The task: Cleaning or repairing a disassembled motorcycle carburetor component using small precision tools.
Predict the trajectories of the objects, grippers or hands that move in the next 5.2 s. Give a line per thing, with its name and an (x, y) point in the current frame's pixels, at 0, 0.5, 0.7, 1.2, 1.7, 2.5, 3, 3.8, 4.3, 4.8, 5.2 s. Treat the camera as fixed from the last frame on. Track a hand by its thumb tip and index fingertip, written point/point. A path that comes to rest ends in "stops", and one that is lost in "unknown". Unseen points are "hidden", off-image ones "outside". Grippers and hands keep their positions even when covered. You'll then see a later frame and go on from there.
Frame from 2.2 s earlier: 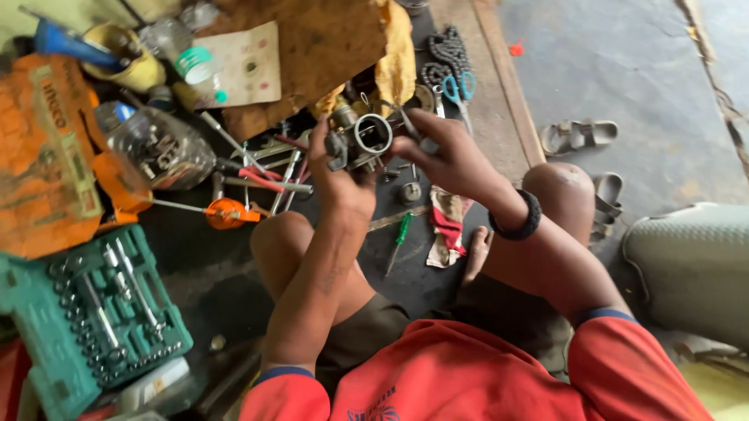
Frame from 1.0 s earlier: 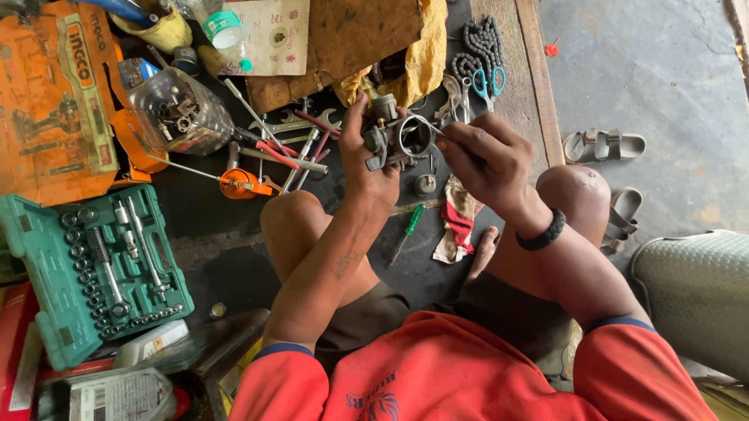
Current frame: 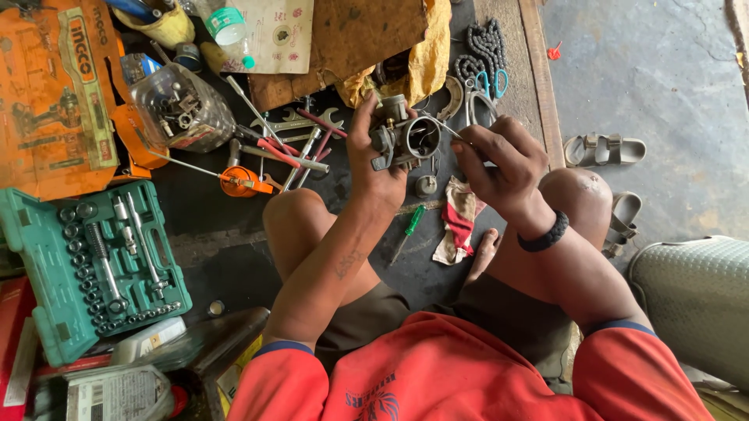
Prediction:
grey metal carburetor body: (406, 136) (406, 136) (407, 137) (407, 138) (406, 138) (402, 153) (435, 186) (419, 146) (416, 177) (413, 163) (417, 152)
thin looped wire cable: (467, 117) (468, 117) (463, 120) (463, 117) (450, 124) (440, 136) (434, 133) (472, 123) (428, 136) (457, 135) (467, 128)
left hand: (367, 97)/(396, 102) (368, 97)/(395, 101) (369, 98)/(397, 102) (368, 99)/(397, 102) (367, 98)/(394, 104) (325, 129)/(366, 116) (427, 266)/(449, 185) (367, 97)/(406, 110) (344, 218)/(404, 158) (334, 112)/(392, 120) (373, 97)/(405, 113)
right hand: (458, 139)/(462, 135) (452, 146)/(458, 138) (449, 147)/(455, 139) (454, 142)/(459, 134) (446, 149)/(449, 139) (440, 152)/(442, 161) (450, 146)/(441, 151) (455, 156)/(462, 155) (440, 156)/(431, 159) (450, 164)/(462, 158) (453, 162)/(465, 159)

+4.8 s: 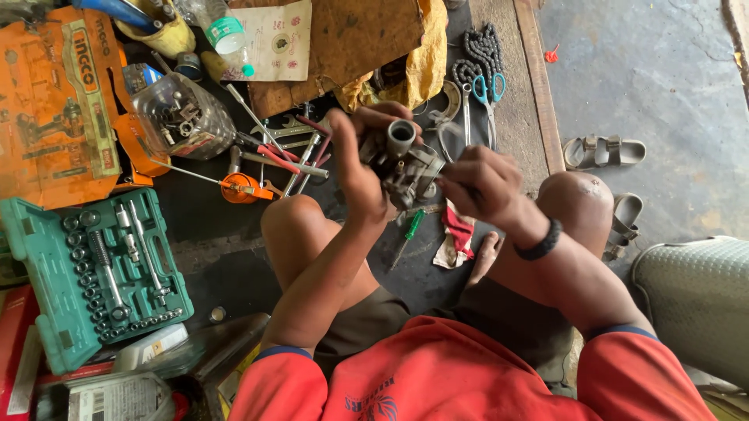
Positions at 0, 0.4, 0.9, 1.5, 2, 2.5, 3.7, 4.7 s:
grey metal carburetor body: (408, 167) (413, 156) (406, 177) (408, 139) (403, 147) stops
thin looped wire cable: (452, 139) (461, 132) (421, 143) (454, 119) (461, 119) (457, 121) stops
left hand: (330, 118)/(387, 126) (368, 103)/(401, 118) (333, 176)/(387, 157) (359, 103)/(393, 110) (352, 108)/(380, 116) (353, 110)/(382, 116) (345, 111)/(383, 114) (342, 111)/(378, 114)
right hand: (446, 167)/(458, 162) (449, 165)/(461, 162) (431, 158)/(431, 166) (450, 145)/(455, 136) (458, 146)/(459, 141) (450, 150)/(451, 146) (448, 143)/(449, 139) (442, 148)/(445, 140)

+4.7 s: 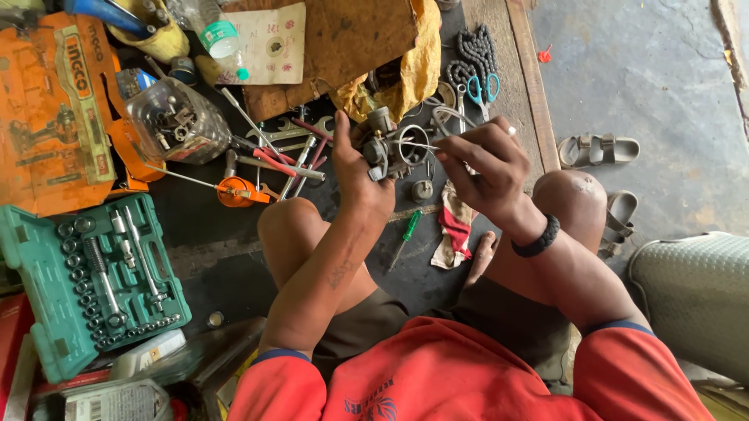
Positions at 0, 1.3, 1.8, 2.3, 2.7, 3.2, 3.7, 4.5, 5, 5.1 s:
thin looped wire cable: (447, 122) (446, 125) (445, 122) (438, 129) (446, 122) (441, 131) (435, 139) (451, 125) (441, 132) (447, 129)

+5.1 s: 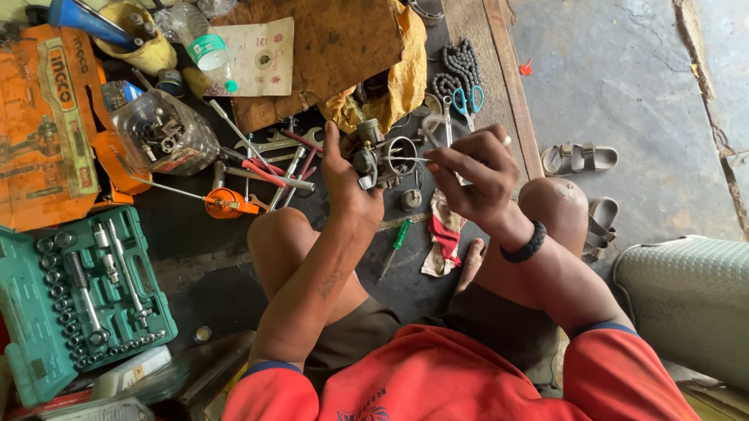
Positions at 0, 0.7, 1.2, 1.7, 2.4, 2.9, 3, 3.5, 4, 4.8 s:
thin looped wire cable: (433, 134) (427, 139) (435, 135) (441, 147) (439, 147) (439, 146) (439, 142) (444, 138) (449, 135) (437, 156)
left hand: (327, 125)/(362, 128) (327, 122)/(360, 123) (326, 123)/(362, 127) (317, 118)/(356, 121) (317, 115)/(355, 115) (318, 117)/(349, 111) (318, 118)/(349, 113) (318, 121)/(358, 122) (314, 124)/(335, 113) (313, 120)/(357, 127)
right hand: (428, 164)/(428, 155) (423, 159)/(425, 153) (441, 155)/(443, 148) (452, 170)/(459, 164) (448, 170)/(455, 164) (439, 173)/(446, 167) (442, 168)/(447, 165) (439, 164)/(442, 161) (438, 166)/(442, 158) (418, 175)/(438, 153)

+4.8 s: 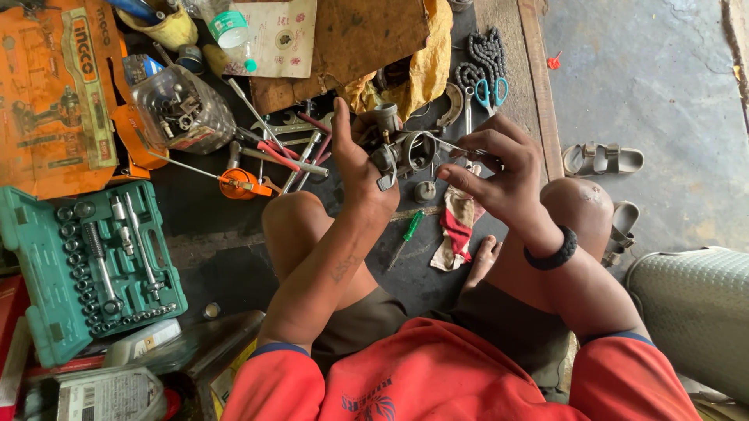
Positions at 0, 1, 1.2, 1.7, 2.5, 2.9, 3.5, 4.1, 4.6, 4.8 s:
thin looped wire cable: (461, 150) (456, 140) (454, 147) (451, 139) (466, 129) (468, 127) (465, 129) (473, 123) (471, 124) (460, 132)
left hand: (334, 105)/(379, 115) (340, 108)/(381, 114) (336, 105)/(380, 113) (340, 105)/(378, 110) (345, 109)/(376, 107) (351, 111)/(387, 115) (346, 105)/(383, 111) stops
right hand: (440, 168)/(462, 147) (447, 155)/(466, 139) (447, 165)/(457, 146) (450, 174)/(448, 162) (454, 171)/(447, 157) (465, 169)/(447, 155) (465, 176)/(447, 159) (465, 173)/(448, 158) (462, 166)/(445, 150) (456, 177)/(443, 162)

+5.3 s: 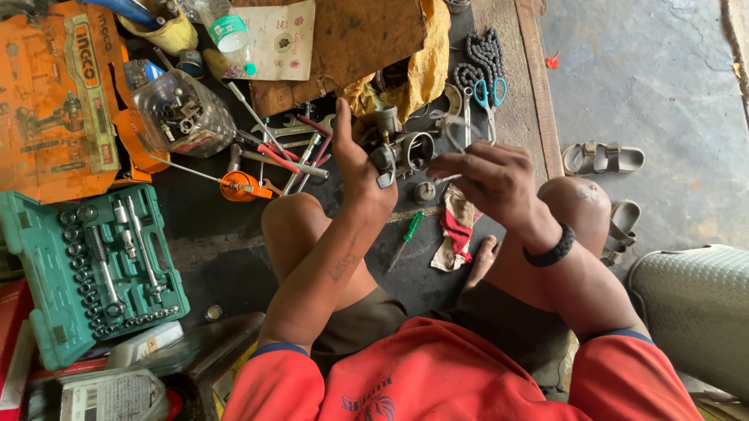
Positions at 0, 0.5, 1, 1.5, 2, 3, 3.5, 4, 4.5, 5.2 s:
grey metal carburetor body: (401, 147) (405, 149) (403, 150) (403, 149) (401, 148) (393, 145) (387, 149) (388, 154) (394, 160) (385, 147)
thin looped wire cable: (456, 131) (459, 128) (446, 131) (451, 126) (456, 123) (448, 137) (454, 148) (445, 139) (445, 138) (453, 128)
left hand: (338, 106)/(375, 111) (365, 109)/(381, 113) (340, 105)/(377, 109) (341, 107)/(380, 114) (337, 104)/(378, 118) (324, 105)/(363, 111) (296, 116)/(353, 121) (287, 128)/(359, 124) (295, 130)/(364, 126) (299, 112)/(354, 124)
right hand: (451, 179)/(434, 164) (453, 174)/(437, 157) (449, 176)/(446, 167) (443, 164)/(454, 162) (436, 168)/(444, 159) (431, 175)/(443, 163) (433, 159)/(433, 162) (436, 167)/(447, 173) (430, 172)/(440, 165) (439, 160)/(448, 155)

